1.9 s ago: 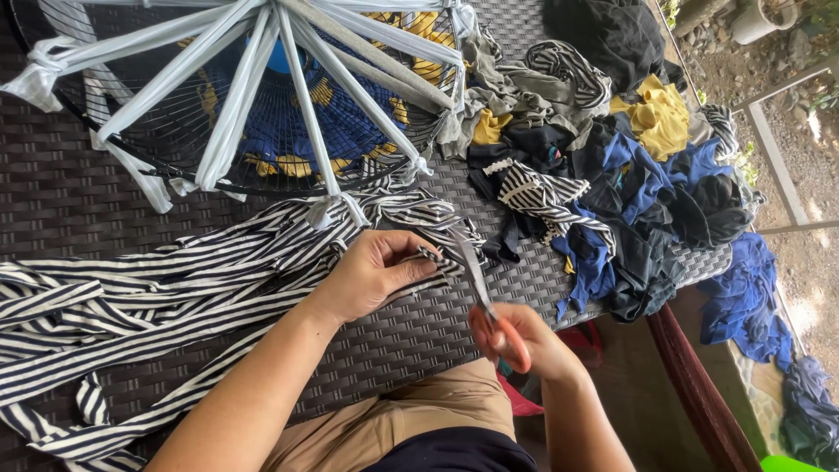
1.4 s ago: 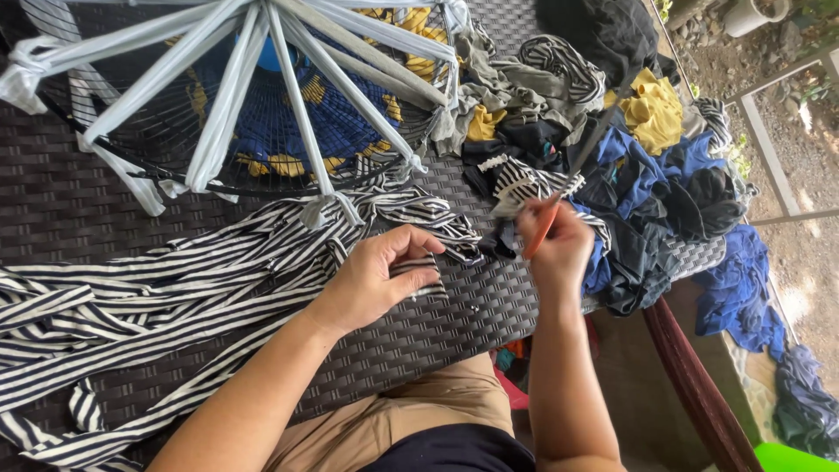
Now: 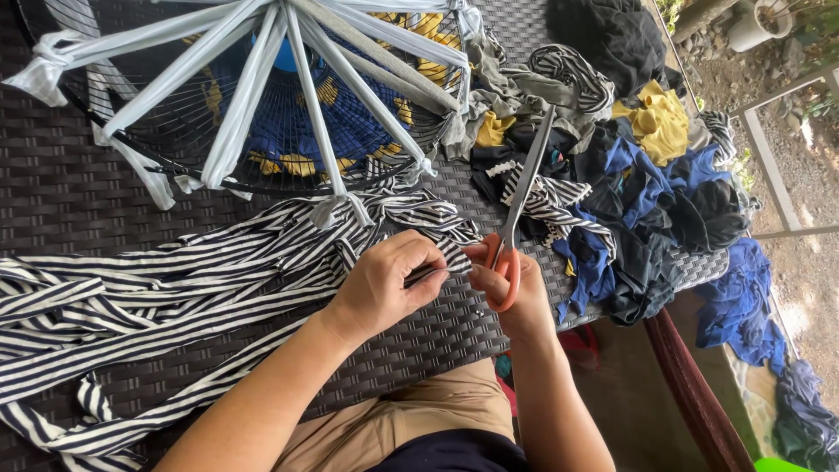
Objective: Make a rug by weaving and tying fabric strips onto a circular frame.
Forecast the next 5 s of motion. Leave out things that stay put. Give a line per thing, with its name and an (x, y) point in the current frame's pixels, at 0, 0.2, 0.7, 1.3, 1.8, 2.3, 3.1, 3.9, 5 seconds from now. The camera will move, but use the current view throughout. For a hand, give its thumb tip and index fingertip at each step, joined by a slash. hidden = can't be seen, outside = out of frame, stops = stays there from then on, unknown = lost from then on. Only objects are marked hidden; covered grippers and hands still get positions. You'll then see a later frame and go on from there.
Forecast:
orange-handled scissors: (511, 229) (500, 233) (513, 228) (518, 228) (510, 226) (506, 232) (472, 310) (474, 306) (548, 207)
left hand: (444, 277)/(438, 268) (442, 274)/(438, 270) (444, 302)/(438, 274) (446, 271)/(440, 272) (444, 277)/(433, 277) (443, 271)/(441, 266) (427, 246)/(429, 242) (430, 249)/(433, 249) (427, 243)/(428, 241)
right hand: (473, 272)/(470, 254) (466, 279)/(467, 256) (474, 272)/(470, 259) (473, 270)/(475, 257) (461, 276)/(467, 257) (458, 273)/(471, 277) (472, 353)/(477, 338) (483, 350)/(489, 342) (483, 246)/(483, 222)

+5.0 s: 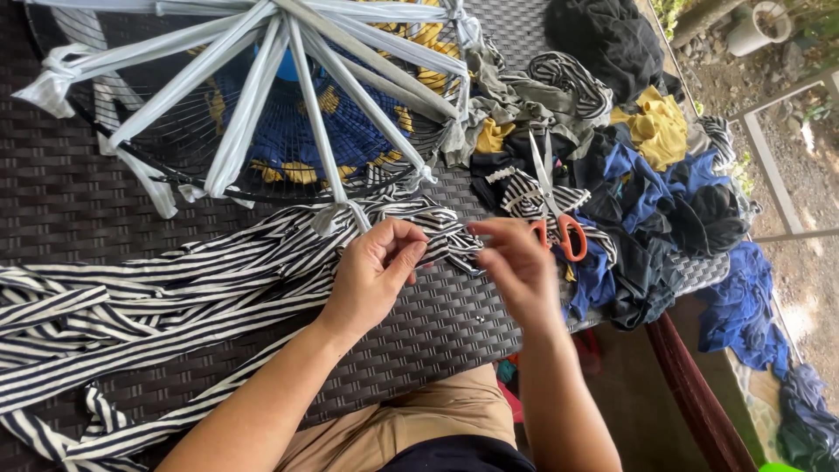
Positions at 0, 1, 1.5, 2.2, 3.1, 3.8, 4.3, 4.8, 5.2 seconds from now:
black-and-white striped fabric strip: (210, 397) (256, 369) (491, 293) (517, 293) stops
black-and-white striped fabric strip: (439, 226) (439, 226) (439, 226) (420, 227) (418, 226) (407, 225) stops
left hand: (425, 249)/(426, 247) (414, 234)/(412, 240) (385, 262)/(365, 252) (398, 248)/(394, 248) (408, 266)/(413, 258) (410, 261)/(409, 258) (414, 263)/(414, 259) (414, 267)/(416, 261) (410, 269)/(406, 257)
right hand: (480, 252)/(480, 228) (477, 239)/(472, 231) (599, 206)/(596, 213) (421, 263)/(418, 253) (417, 270)/(420, 265) (435, 268)/(434, 249) (431, 259)/(435, 252) stops

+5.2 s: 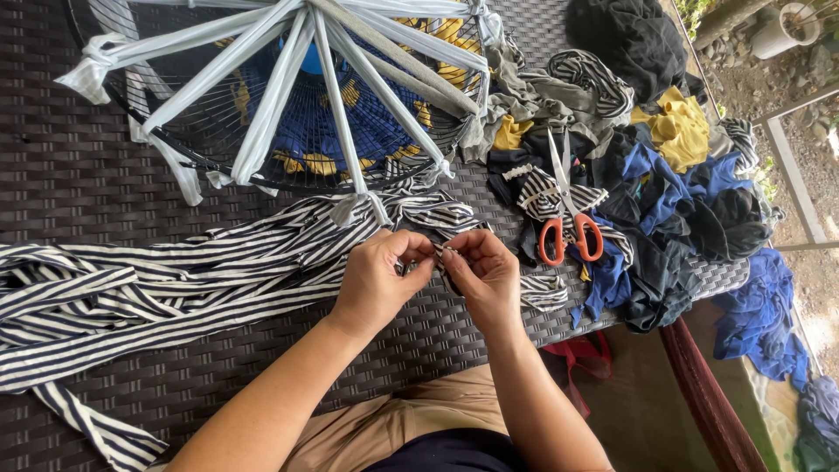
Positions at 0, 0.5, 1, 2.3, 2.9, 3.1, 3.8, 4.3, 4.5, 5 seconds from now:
black-and-white striped fabric strip: (535, 291) (534, 293) (537, 293) (543, 295) (543, 294) (547, 294) (553, 294) stops
left hand: (432, 261)/(428, 249) (437, 258)/(428, 256) (439, 262)/(434, 252) (435, 255)/(427, 256) (438, 255)/(428, 254) (431, 246)/(423, 245) (451, 274)/(454, 255) (434, 253)/(435, 258) (430, 250)/(445, 252) (438, 274)/(440, 288)
right hand: (447, 254)/(453, 246) (448, 248)/(450, 248) (460, 245)/(462, 244) (463, 250)/(464, 252) (445, 265)/(459, 268) (459, 266)/(471, 269) (470, 267)/(480, 272) stops

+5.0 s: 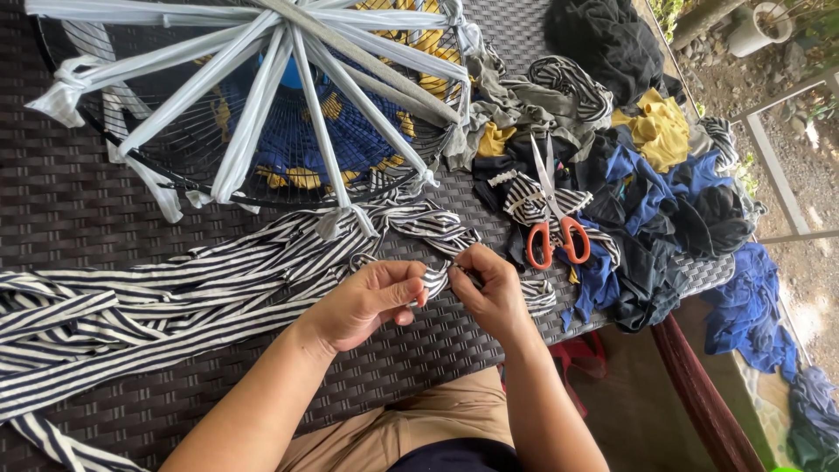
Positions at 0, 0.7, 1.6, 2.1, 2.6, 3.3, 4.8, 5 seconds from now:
black-and-white striped fabric strip: (535, 295) (434, 253) (436, 296) (347, 258) (372, 243) (448, 259) (425, 262) (423, 262)
left hand: (417, 280)/(421, 293) (333, 237)/(304, 261) (437, 306)/(431, 293) (355, 229)/(326, 255) (334, 231)/(289, 263) (400, 255)/(396, 263) (413, 264)/(413, 255) (406, 258)/(414, 251)
right hand: (451, 272)/(458, 275) (519, 271)/(515, 272) (433, 276)/(435, 273) (506, 278)/(500, 277) (463, 274)/(454, 267) (511, 239)/(520, 231) (426, 259)/(429, 258) (426, 258)/(427, 256)

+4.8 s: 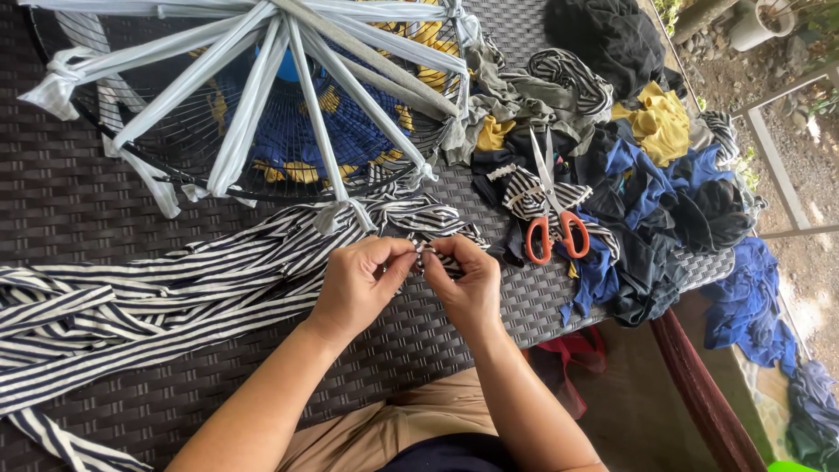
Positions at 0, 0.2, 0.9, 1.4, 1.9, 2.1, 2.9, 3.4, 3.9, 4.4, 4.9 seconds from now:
black-and-white striped fabric strip: (426, 257) (423, 258) (424, 257) (431, 265) (439, 269) (438, 266) (444, 254) (494, 239) (471, 252) stops
left hand: (413, 259)/(413, 251) (407, 253)/(415, 247) (406, 251)/(401, 247) (411, 255)/(407, 251) (420, 265)/(410, 262) (420, 266)/(411, 264) (419, 255)/(419, 229) (403, 251)/(398, 241) (356, 233)/(358, 255) (431, 282)/(433, 270) (438, 283)/(432, 265)
right hand: (427, 255)/(430, 254) (427, 253)/(427, 251) (416, 260)/(419, 250) (418, 265)/(425, 252) (428, 267)/(431, 259) (432, 260)/(434, 253) (462, 257)/(449, 251) (639, 220)/(619, 215) (590, 218)/(585, 226) (525, 187)/(510, 205) (539, 194)/(529, 207)

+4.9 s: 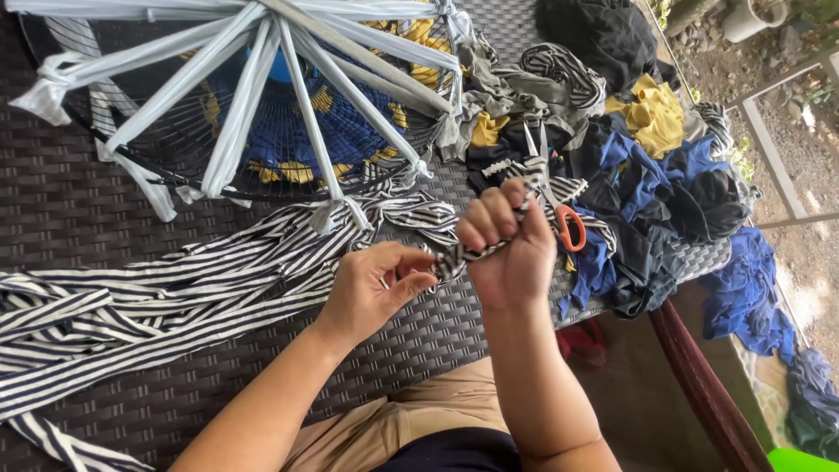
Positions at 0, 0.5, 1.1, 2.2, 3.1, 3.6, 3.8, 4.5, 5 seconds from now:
black-and-white striped fabric strip: (465, 253) (458, 252) (480, 236) (553, 247) (511, 242) (458, 251) (496, 241) (464, 276) (413, 287)
black-and-white striped fabric strip: (419, 214) (422, 217) (417, 216) (414, 225) (411, 222) (417, 216) (421, 216) (413, 222) (415, 230)
left hand: (434, 281)/(428, 263) (425, 261)/(421, 254) (333, 213)/(357, 223) (384, 236)/(370, 266) (373, 247)/(360, 272) (424, 273)/(422, 280) (421, 266)/(415, 277) (427, 274)/(423, 269) (412, 214)/(401, 165)
right hand: (532, 190)/(522, 203) (558, 198)/(547, 212) (605, 205)/(591, 205) (689, 208)/(652, 220) (532, 218)/(533, 223) (460, 249)/(465, 249) (520, 221)/(522, 224) (443, 285)/(440, 230) (405, 277)/(398, 185)

